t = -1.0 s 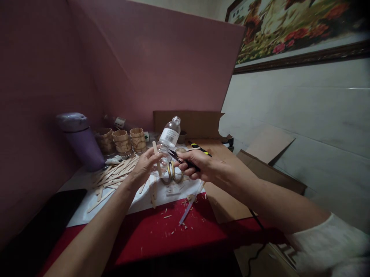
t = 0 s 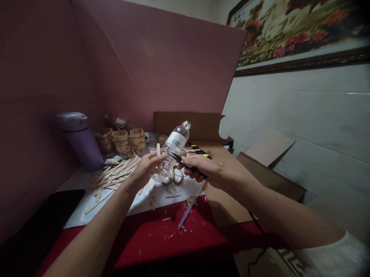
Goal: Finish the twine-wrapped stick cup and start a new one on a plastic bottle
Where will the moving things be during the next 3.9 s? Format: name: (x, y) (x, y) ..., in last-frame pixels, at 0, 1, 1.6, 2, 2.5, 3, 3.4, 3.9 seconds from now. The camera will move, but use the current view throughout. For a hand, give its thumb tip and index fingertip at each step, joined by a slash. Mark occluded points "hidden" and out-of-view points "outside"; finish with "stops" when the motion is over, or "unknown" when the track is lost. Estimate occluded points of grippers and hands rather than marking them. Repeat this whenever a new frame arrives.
clear plastic bottle: (173, 148) (156, 139) (152, 136) (153, 135) (150, 138) (163, 144) (167, 148) (168, 150)
wooden popsicle stick: (159, 162) (145, 153) (142, 152) (141, 152) (137, 151) (145, 158) (149, 161) (146, 163)
blue utility knife: (186, 164) (187, 167) hidden hidden hidden hidden (188, 172) (188, 172)
gold-handled scissors: (172, 172) (172, 172) (172, 172) (164, 167) (182, 173) (190, 181) (192, 182) (185, 188)
left hand: (167, 156)/(168, 151) (151, 147)/(153, 145) (146, 145)/(152, 141) (145, 146)/(151, 139) (142, 146)/(149, 142) (150, 152)/(157, 147) (159, 156)/(161, 150) (154, 157)/(162, 153)
right hand: (180, 159)/(185, 169) (188, 172)/(186, 171) (186, 168)/(183, 168) (166, 176)/(167, 171) (185, 169)/(187, 175) (194, 183)/(190, 195) (195, 181)/(200, 196) (189, 194)/(194, 201)

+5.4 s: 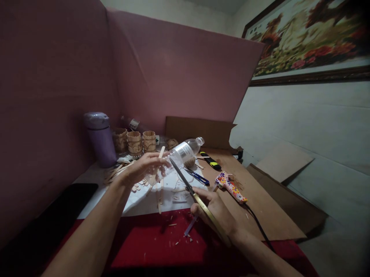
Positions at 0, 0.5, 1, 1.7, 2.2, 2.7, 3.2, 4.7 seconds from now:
clear plastic bottle: (178, 158) (177, 160) (177, 160) (179, 160) (183, 161) (184, 160) (186, 163) (186, 163)
wooden popsicle stick: (158, 163) (158, 164) (158, 164) (163, 168) (140, 157) hidden hidden hidden
gold-handled scissors: (195, 196) (195, 198) (194, 199) (195, 197) (203, 196) (203, 197) (204, 197) hidden
left hand: (169, 162)/(174, 159) (168, 162)/(173, 160) (168, 163)/(172, 158) (172, 166)/(176, 160) (151, 153)/(148, 162) (177, 166)/(176, 155) (183, 175)/(182, 157) (177, 175)/(178, 156)
right hand: (185, 209)/(188, 206) (184, 209)/(187, 206) (181, 210)/(192, 211) (182, 208)/(187, 205) (191, 206)/(193, 203) (192, 207)/(194, 203) (194, 202)/(189, 192) unknown

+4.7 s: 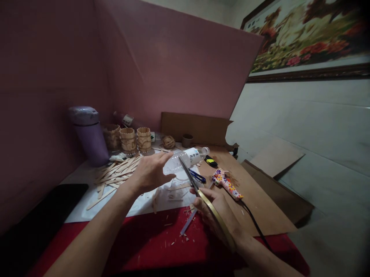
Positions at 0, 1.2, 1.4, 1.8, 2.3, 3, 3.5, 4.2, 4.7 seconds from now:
left hand: (173, 174)/(174, 154) (181, 176)/(175, 154) (180, 169)/(174, 152) (182, 174)/(180, 156) (183, 176)/(177, 154) (181, 171)/(178, 157) (183, 175)/(177, 155) (182, 170)/(179, 159) (183, 174)/(178, 156)

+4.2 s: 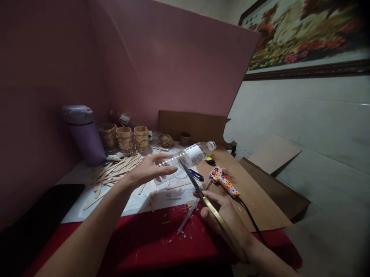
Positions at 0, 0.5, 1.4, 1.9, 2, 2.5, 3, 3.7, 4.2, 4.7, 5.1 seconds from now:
clear plastic bottle: (183, 160) (184, 158) (181, 158) (185, 157) (184, 157) (177, 157) (171, 158) (168, 157) (163, 157) (147, 143) (157, 145)
gold-handled scissors: (204, 199) (202, 193) (202, 196) (202, 194) (202, 194) (198, 192) (193, 189) (189, 185) (187, 182) (193, 175) (267, 179)
left hand: (179, 168)/(176, 157) (179, 172)/(175, 154) (177, 170)/(174, 157) (179, 173)/(174, 155) (179, 173)/(174, 155) (176, 173)/(170, 156) (169, 170)/(164, 154) (168, 170)/(163, 153) (162, 167)/(161, 149) (157, 148)/(145, 134) (167, 156)/(157, 135)
right hand: (194, 208)/(193, 202) (191, 196)/(190, 193) (193, 205)/(192, 198) (191, 199)/(191, 195) (190, 199)/(192, 198) (186, 199)/(188, 198) (179, 193)/(186, 200) unknown

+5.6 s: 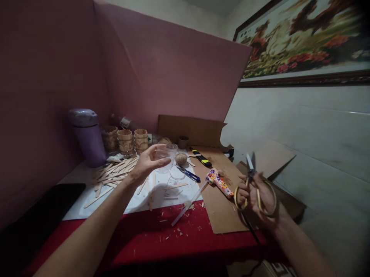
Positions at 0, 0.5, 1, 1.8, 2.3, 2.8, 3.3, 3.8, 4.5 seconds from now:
clear plastic bottle: (165, 155) (178, 161) (181, 158) (182, 165) (182, 164) (180, 167) (181, 172) (184, 169) (163, 154)
gold-handled scissors: (254, 187) (195, 159) (196, 164) (196, 165) (192, 169) (195, 170) (194, 170) (196, 171) (190, 169)
left hand: (171, 160)/(167, 147) (178, 168)/(178, 147) (179, 160)/(177, 148) (180, 163)/(177, 164) (179, 162)/(177, 166) (166, 151)/(165, 154) (176, 161)/(170, 161) (182, 163)/(178, 156) (174, 159)/(164, 148)
right hand: (251, 170)/(243, 177) (182, 165)/(187, 152) (181, 169)/(190, 157) (184, 173)/(188, 158) (178, 177)/(187, 162) (180, 178)/(188, 162) (188, 174)/(183, 164) (192, 170)/(180, 165) (179, 176)/(182, 164)

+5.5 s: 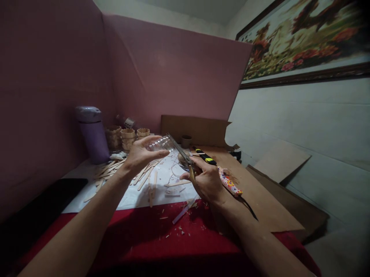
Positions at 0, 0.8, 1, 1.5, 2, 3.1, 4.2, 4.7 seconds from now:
clear plastic bottle: (161, 146) (179, 156) (184, 153) (184, 153) (183, 153) (184, 155) (182, 158) (181, 158)
left hand: (171, 151)/(164, 138) (180, 159)/(174, 145) (182, 159)/(180, 148) (173, 146)/(177, 151) (174, 147)/(167, 164) (171, 154)/(168, 161) (176, 160)/(172, 167) (168, 146)/(169, 146)

